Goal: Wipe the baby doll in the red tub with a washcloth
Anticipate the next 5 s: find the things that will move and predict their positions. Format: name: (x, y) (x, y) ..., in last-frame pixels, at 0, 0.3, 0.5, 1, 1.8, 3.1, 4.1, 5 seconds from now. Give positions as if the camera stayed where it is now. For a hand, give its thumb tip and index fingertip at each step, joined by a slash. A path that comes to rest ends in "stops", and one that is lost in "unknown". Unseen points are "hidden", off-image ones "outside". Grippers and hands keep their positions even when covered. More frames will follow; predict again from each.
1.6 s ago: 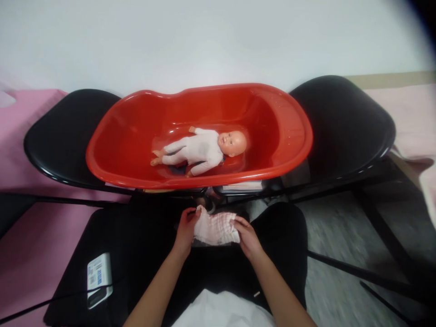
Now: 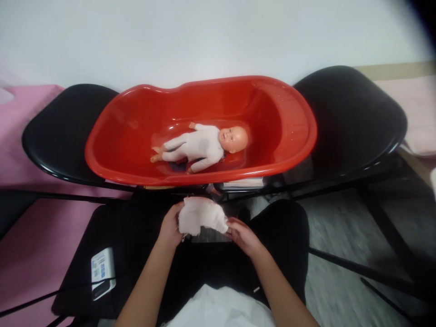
white washcloth: (202, 216) (198, 225) (201, 237) (207, 253) (208, 226) (210, 227) stops
right hand: (227, 224)/(228, 223) (223, 227)/(221, 223) (223, 224)/(219, 221) (221, 227)/(219, 222) (223, 223)/(219, 216) (233, 212)/(230, 217) (230, 213)/(227, 217) (227, 214)/(223, 216)

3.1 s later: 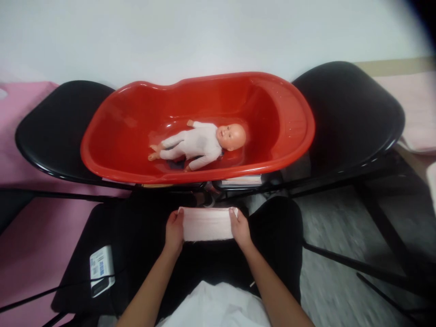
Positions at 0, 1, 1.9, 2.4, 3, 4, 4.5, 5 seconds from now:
left hand: (183, 209)/(184, 214) (191, 210)/(193, 214) (196, 211)/(198, 212) (206, 216)/(206, 212) (217, 221)/(214, 219) (218, 226)/(219, 223) (211, 216)/(208, 212) (210, 212)/(212, 213)
right hand: (231, 209)/(227, 214) (228, 210)/(224, 214) (224, 212)/(221, 213) (219, 216)/(215, 214) (215, 218)/(211, 214) (213, 220)/(210, 212) (218, 215)/(211, 214) (218, 215)/(215, 215)

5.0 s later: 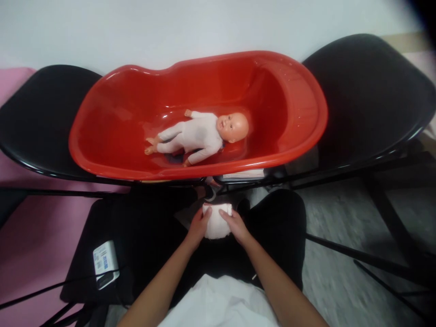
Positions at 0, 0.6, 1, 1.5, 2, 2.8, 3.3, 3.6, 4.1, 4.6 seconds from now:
white washcloth: (217, 221) (219, 224) (219, 225) (223, 220) (218, 227) (220, 224) (221, 235) (221, 229) (221, 222) (220, 225)
left hand: (212, 208)/(213, 208) (211, 207)/(214, 213) (211, 207)/(213, 213) (219, 210)/(220, 212) (212, 207)/(213, 214) (213, 208)/(211, 214) (222, 216)/(223, 215) (221, 215)/(217, 220) (216, 212)/(213, 216) (219, 215)/(217, 216)
right hand: (220, 211)/(216, 210) (227, 204)/(219, 211) (229, 203)/(218, 214) (233, 201)/(224, 208) (221, 209)/(216, 215) (229, 204)/(226, 212) (224, 209)/(220, 219) (228, 206)/(227, 217) (231, 203)/(228, 212) (224, 206)/(221, 211)

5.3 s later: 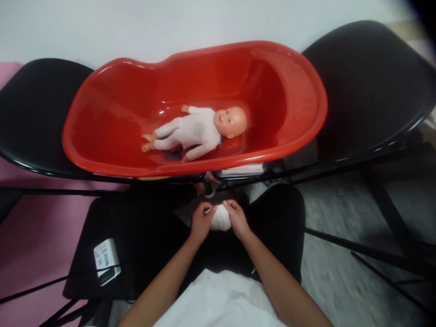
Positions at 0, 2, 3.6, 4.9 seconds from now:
white washcloth: (220, 217) (221, 212) (243, 84) (230, 100)
left hand: (215, 207)/(213, 210) (216, 206)/(212, 200) (225, 120)/(219, 103) unknown
right hand: (225, 202)/(226, 207) (228, 199)/(226, 205) (243, 87)/(243, 88) (226, 101)/(227, 105)

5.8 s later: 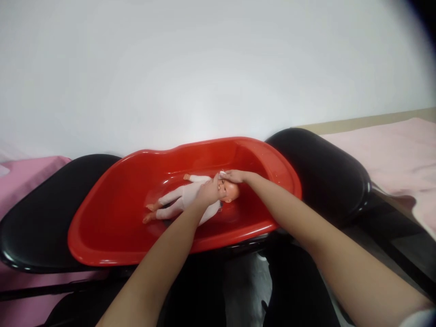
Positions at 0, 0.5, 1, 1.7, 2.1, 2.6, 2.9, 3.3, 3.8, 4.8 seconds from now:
white washcloth: (224, 174) (230, 176) (224, 176) (227, 175) (225, 175) (230, 175) (223, 177) (227, 176) (233, 177) hidden
left hand: (226, 193)/(221, 176) (226, 194)/(219, 178) (228, 195)/(220, 174) (227, 193)/(219, 175) (228, 194)/(220, 174) (229, 195)/(219, 175) (227, 193)/(219, 176) (229, 195)/(218, 175) (228, 192)/(220, 178) (227, 194)/(220, 185)
right hand: (218, 173)/(219, 181) (223, 170)/(229, 181) (218, 175)/(219, 181) (222, 170)/(230, 182) (219, 175)/(223, 182) (223, 169)/(231, 181) (218, 176)/(220, 184) (221, 173)/(228, 182) (225, 167)/(232, 176) unknown

